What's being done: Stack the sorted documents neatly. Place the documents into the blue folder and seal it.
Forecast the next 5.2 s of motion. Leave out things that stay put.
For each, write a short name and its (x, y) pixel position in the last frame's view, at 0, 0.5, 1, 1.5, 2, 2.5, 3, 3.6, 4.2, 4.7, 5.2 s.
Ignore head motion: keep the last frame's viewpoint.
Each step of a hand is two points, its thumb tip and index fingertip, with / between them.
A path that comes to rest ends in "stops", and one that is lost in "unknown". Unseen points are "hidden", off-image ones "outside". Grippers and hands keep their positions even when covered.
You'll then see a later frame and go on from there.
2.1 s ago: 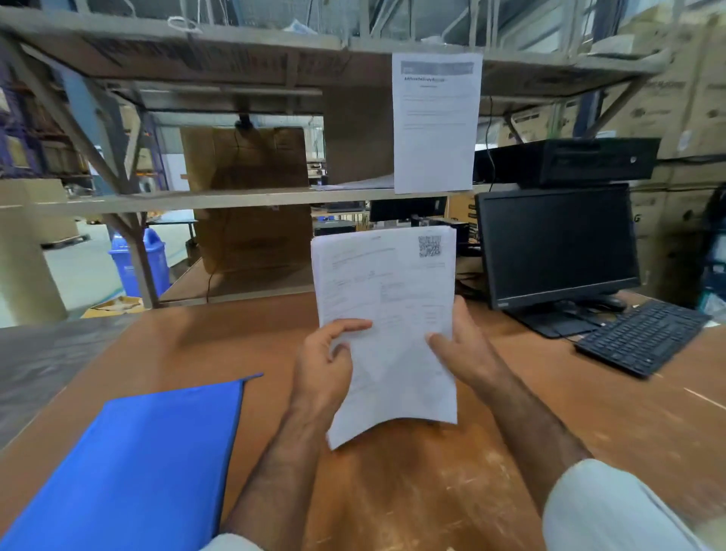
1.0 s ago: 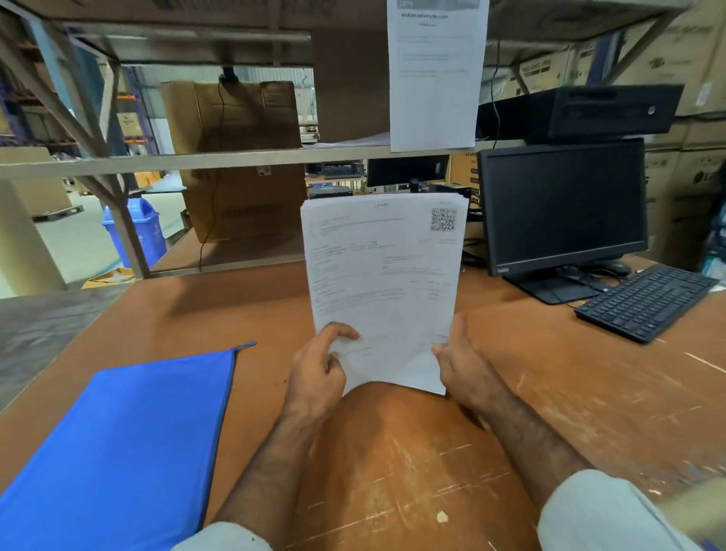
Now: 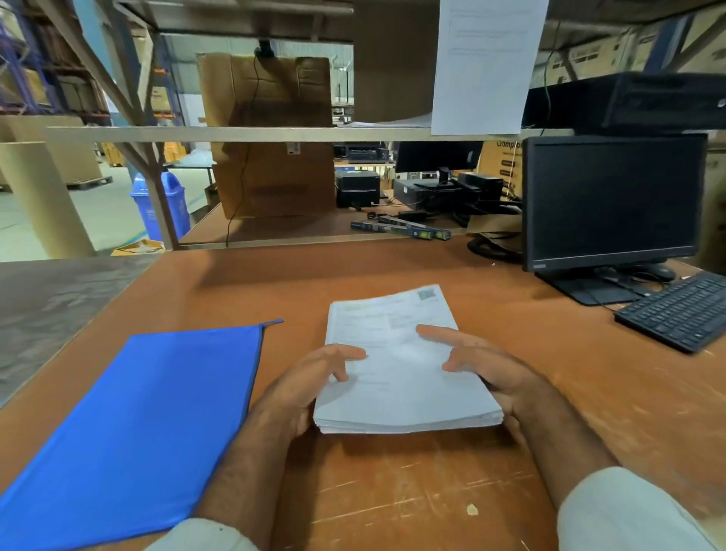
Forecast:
stack of white printed documents: (399, 358) (420, 295) (447, 276) (434, 304) (369, 343) (396, 265) (420, 292) (383, 333) (364, 340) (392, 311) (415, 301)
blue zip folder: (153, 418) (153, 418) (153, 418) (153, 418) (153, 418) (153, 418) (153, 418) (153, 418) (153, 418) (157, 430) (191, 422)
left hand: (344, 379)/(371, 354) (371, 341)/(402, 302) (386, 321)/(424, 284) (380, 317)/(397, 294) (321, 349)/(326, 313) (338, 285)/(353, 268) (366, 314)/(376, 304) (336, 347)/(348, 318) (307, 350)/(317, 317) (262, 392)/(223, 394) (243, 375)/(243, 359)
right hand: (444, 369)/(417, 337) (474, 337)/(453, 292) (487, 337)/(474, 318) (491, 350)/(471, 317) (416, 355)/(396, 321) (439, 303)/(423, 274) (467, 324)/(452, 307) (425, 330)/(406, 317) (402, 346)/(385, 328) (421, 321)/(410, 295) (436, 313)/(434, 289)

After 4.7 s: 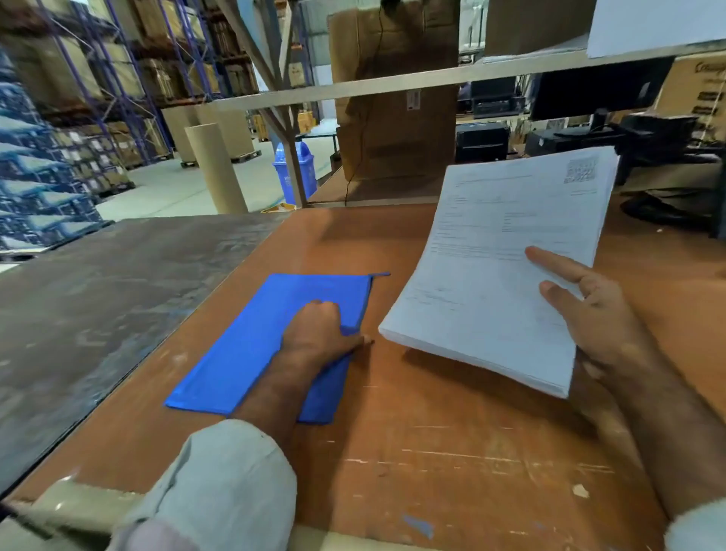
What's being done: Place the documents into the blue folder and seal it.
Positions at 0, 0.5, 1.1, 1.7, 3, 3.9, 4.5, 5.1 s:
stack of white printed documents: (505, 267) (534, 257) (543, 267) (543, 270) (476, 345) (502, 331) (502, 335) (485, 345)
blue zip folder: (284, 339) (306, 336) (321, 323) (304, 336) (339, 331) (381, 325) (390, 309) (424, 319)
left hand: (367, 332)/(334, 328) (351, 313)/(352, 299) (367, 315)/(371, 304) (369, 322)/(375, 287) (416, 329)/(423, 289) (424, 302)/(432, 289) (444, 296)/(449, 251) (457, 327)/(478, 285)
right hand: (540, 281)/(529, 250) (561, 273)/(562, 244) (577, 282)/(575, 253) (568, 290)/(568, 262) (502, 338)/(488, 307) (553, 305)/(531, 271) (546, 316)/(520, 282) (508, 306)/(499, 284)

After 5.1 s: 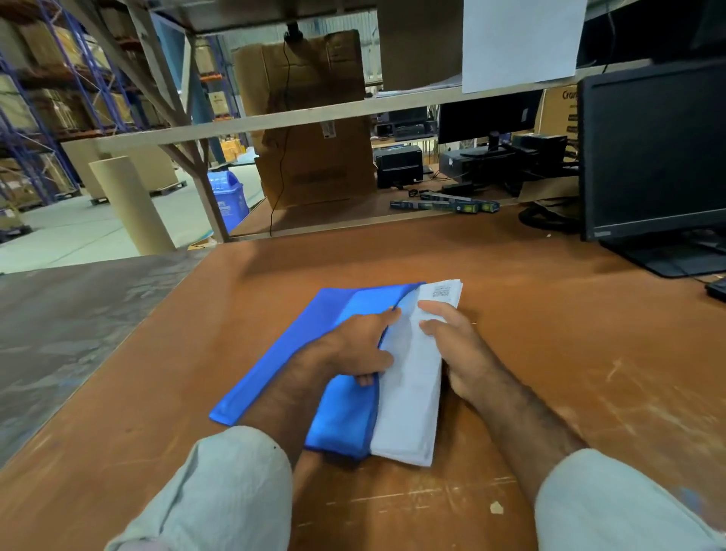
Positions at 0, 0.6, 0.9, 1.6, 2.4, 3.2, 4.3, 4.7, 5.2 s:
stack of white printed documents: (408, 369) (404, 254) (352, 314) (359, 320) (316, 274) hidden hidden hidden hidden
blue zip folder: (327, 364) (377, 359) (362, 374) (362, 372) (334, 367) (322, 401) (325, 404) stops
left hand: (378, 356)/(395, 309) (376, 269)/(387, 230) (309, 305)/(333, 272) (304, 309)/(320, 246) (276, 278)/(290, 246) (357, 373)/(342, 348) (387, 358)/(380, 340) (371, 332)/(376, 321) (371, 330)/(377, 310)
right hand: (424, 327)/(414, 306) (386, 198)/(394, 215) (313, 273)/(329, 266) (333, 298)/(340, 277) (325, 262)/(317, 244) (381, 399)/(401, 414) (400, 356)/(416, 364) (383, 304)/(373, 294) (402, 340)/(406, 339)

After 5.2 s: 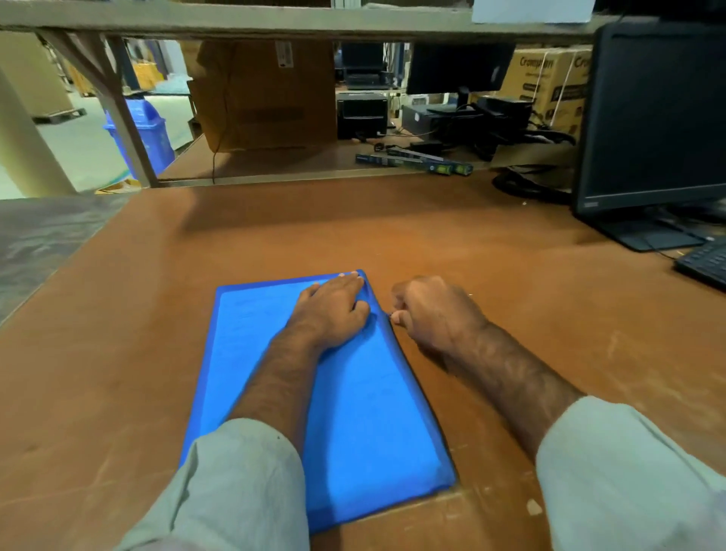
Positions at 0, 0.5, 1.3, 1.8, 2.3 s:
blue zip folder: (312, 386) (303, 392) (305, 396) (347, 327) (345, 291)
left hand: (362, 303)/(361, 279) (388, 387)/(384, 344) (335, 420)/(298, 370) (326, 376)/(294, 342) (312, 328)/(297, 308)
right hand: (395, 314)/(400, 314) (409, 358)/(409, 354) (369, 484)/(385, 402) (393, 363)/(413, 334) (390, 322)/(403, 303)

